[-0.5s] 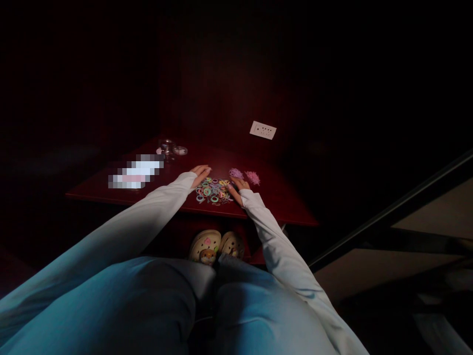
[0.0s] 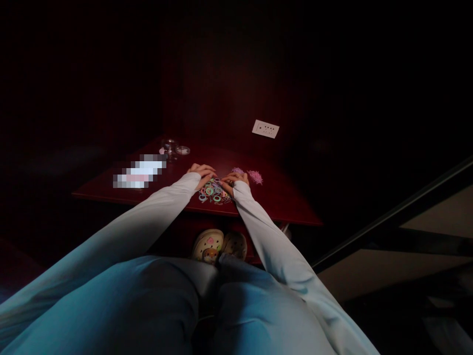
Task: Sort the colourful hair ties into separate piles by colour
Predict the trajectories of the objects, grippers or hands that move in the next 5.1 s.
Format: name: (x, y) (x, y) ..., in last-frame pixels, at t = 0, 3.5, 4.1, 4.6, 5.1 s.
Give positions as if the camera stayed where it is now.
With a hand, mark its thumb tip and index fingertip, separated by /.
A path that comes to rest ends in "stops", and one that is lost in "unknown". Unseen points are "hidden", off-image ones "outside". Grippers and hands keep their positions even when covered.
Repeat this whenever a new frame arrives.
left hand: (212, 174)/(216, 177) (204, 171)/(205, 173) stops
right hand: (217, 181)/(219, 182) (250, 175)/(245, 174) (233, 182)/(230, 182) (227, 183)/(228, 182) (225, 179)/(223, 177)

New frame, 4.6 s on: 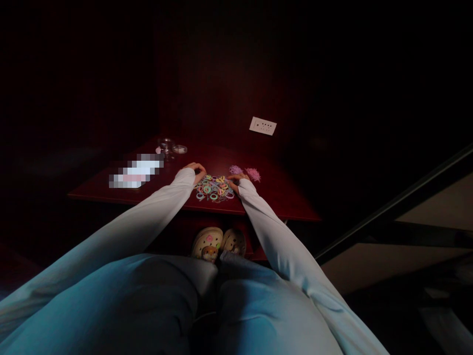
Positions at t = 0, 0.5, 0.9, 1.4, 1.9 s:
left hand: (203, 173)/(204, 174) (205, 172)/(206, 174) (211, 172)/(214, 171) (213, 176)/(211, 178) (213, 174)/(211, 176)
right hand: (225, 181)/(226, 181) (223, 177)/(221, 175) (217, 177)/(216, 166) (216, 179)/(212, 163) (221, 176)/(216, 166)

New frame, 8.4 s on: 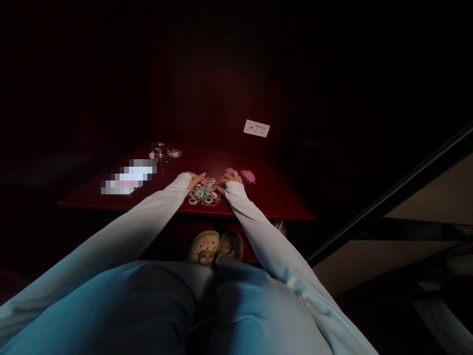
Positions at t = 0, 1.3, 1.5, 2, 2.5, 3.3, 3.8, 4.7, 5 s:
purple hair tie: hidden hidden hidden (216, 181) (233, 172) hidden hidden hidden hidden
left hand: (209, 173)/(205, 185) (209, 179)/(206, 180) (209, 179)/(206, 181) (213, 181)/(210, 184) (210, 177)/(208, 179) (212, 177)/(212, 181) (210, 173)/(210, 177) stops
right hand: (213, 183)/(212, 186) (220, 179)/(219, 182) (219, 180)/(218, 182) (217, 179)/(217, 182) (233, 170)/(234, 175) (213, 172)/(215, 177) (211, 173)/(211, 180) (210, 177)/(208, 177) (217, 172)/(215, 174)

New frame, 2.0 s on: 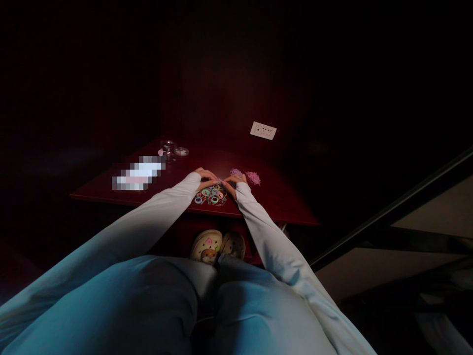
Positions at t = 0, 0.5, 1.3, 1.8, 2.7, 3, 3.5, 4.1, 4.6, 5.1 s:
purple hair tie: (221, 181) (238, 173) hidden hidden hidden hidden hidden hidden hidden hidden
pink hair tie: hidden hidden (220, 176) (218, 176) (216, 175) (221, 174) (247, 174) hidden hidden hidden
pink hair tie: hidden hidden hidden hidden hidden hidden hidden (212, 177) (213, 180) (227, 171)
left hand: (219, 181)/(215, 184) (216, 177)/(214, 179) (218, 177)/(217, 181) (217, 173)/(216, 177) (218, 172)/(215, 177) (216, 170)/(214, 175) (217, 170)/(215, 174) (217, 173)/(217, 167) (217, 174)/(218, 167) (212, 164)/(215, 168)
right hand: (222, 179)/(222, 182) (238, 171)/(238, 176) (219, 172)/(221, 178) (218, 173)/(217, 179) (216, 177)/(214, 177) (223, 173)/(221, 175) (249, 168)/(246, 168) (213, 177)/(212, 173) (213, 178)/(211, 177) (229, 170)/(228, 173)

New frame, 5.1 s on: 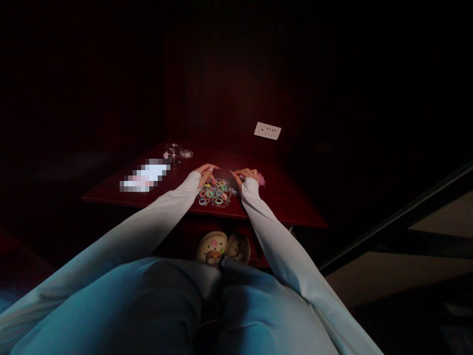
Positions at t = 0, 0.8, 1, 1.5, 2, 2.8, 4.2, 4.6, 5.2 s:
left hand: (216, 165)/(219, 169) (214, 164)/(218, 173) (215, 163)/(218, 175) (215, 164)/(217, 177) (216, 164)/(217, 179) (211, 161)/(214, 175) (196, 156)/(203, 166) (195, 156)/(203, 166) unknown

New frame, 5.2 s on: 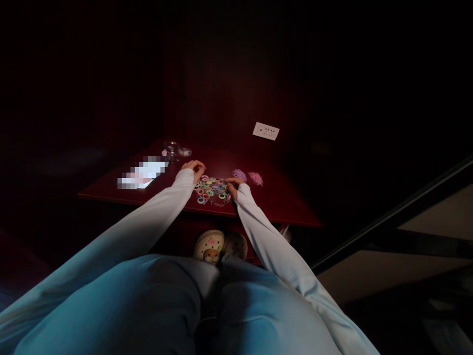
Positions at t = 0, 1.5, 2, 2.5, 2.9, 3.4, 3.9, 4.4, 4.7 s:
right hand: (226, 183)/(223, 181) (220, 181)/(218, 183) (219, 183)/(217, 184) (218, 183)/(216, 184) (218, 183)/(216, 183) (219, 183)/(214, 181) (218, 182)/(214, 182) (221, 181)/(218, 184) (223, 179)/(222, 182)

